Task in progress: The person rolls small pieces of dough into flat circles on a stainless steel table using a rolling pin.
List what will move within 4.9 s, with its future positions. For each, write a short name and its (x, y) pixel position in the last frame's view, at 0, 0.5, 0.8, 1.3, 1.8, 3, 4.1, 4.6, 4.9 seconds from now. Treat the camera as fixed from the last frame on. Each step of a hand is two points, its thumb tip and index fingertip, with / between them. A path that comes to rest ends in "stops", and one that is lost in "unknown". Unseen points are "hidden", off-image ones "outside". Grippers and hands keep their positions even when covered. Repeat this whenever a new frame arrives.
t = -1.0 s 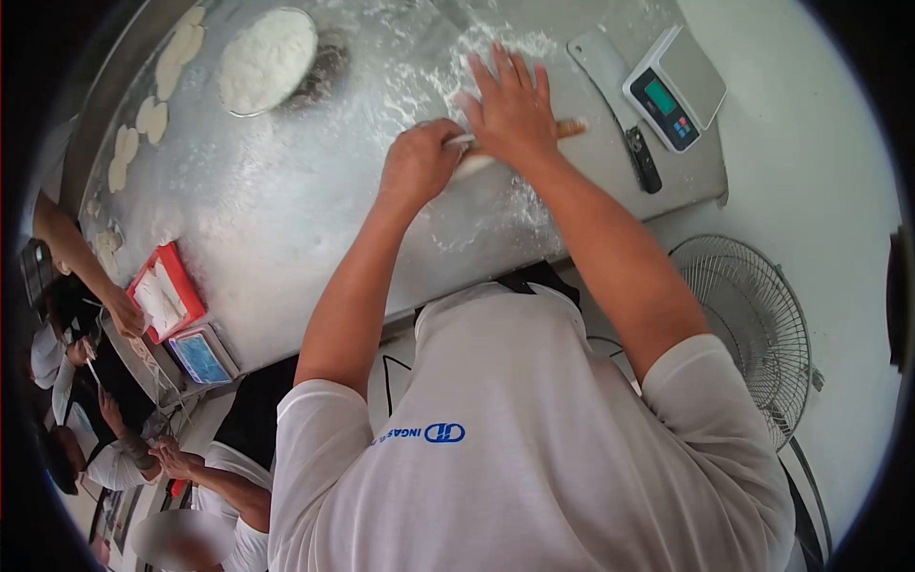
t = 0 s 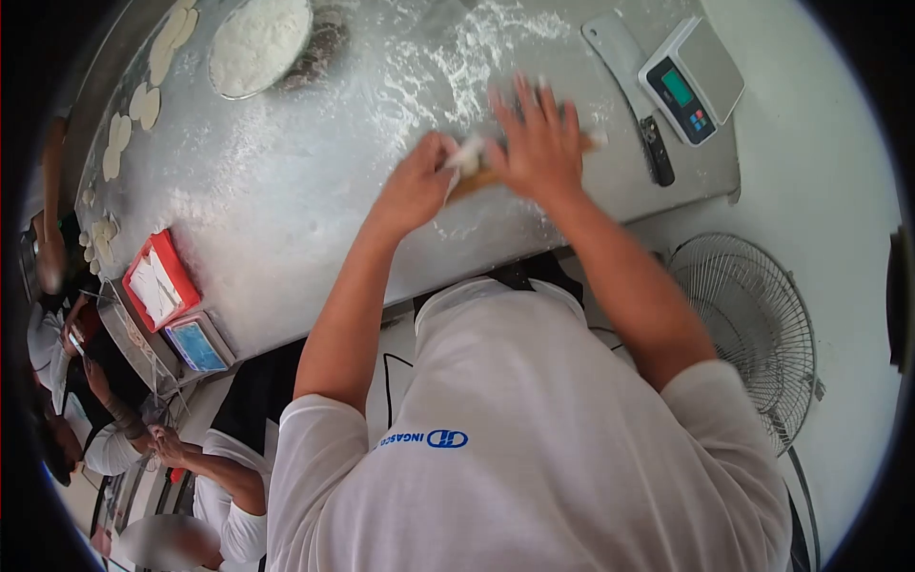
wooden rolling pin: (520, 166) (541, 196) (550, 185) (550, 183) (555, 62) outside outside stops
flat dough circle: (466, 157) (449, 159) (428, 111) (227, 94) (134, 135) stops
left hand: (450, 160)/(446, 150) (431, 154)/(434, 150) (407, 115)/(420, 103) (189, 219)/(190, 172) (443, 179)/(434, 186) (431, 226)/(436, 231) (531, 161)/(530, 189) (376, 247)/(384, 270) (396, 302)/(391, 299)
right hand: (487, 139)/(499, 90) (533, 198)/(548, 160) (548, 179)/(565, 146) (553, 191)/(562, 161) (569, 94)/(583, 85) outside (602, 186)/(601, 169) (589, 172)/(589, 174) (579, 159)/(577, 158)

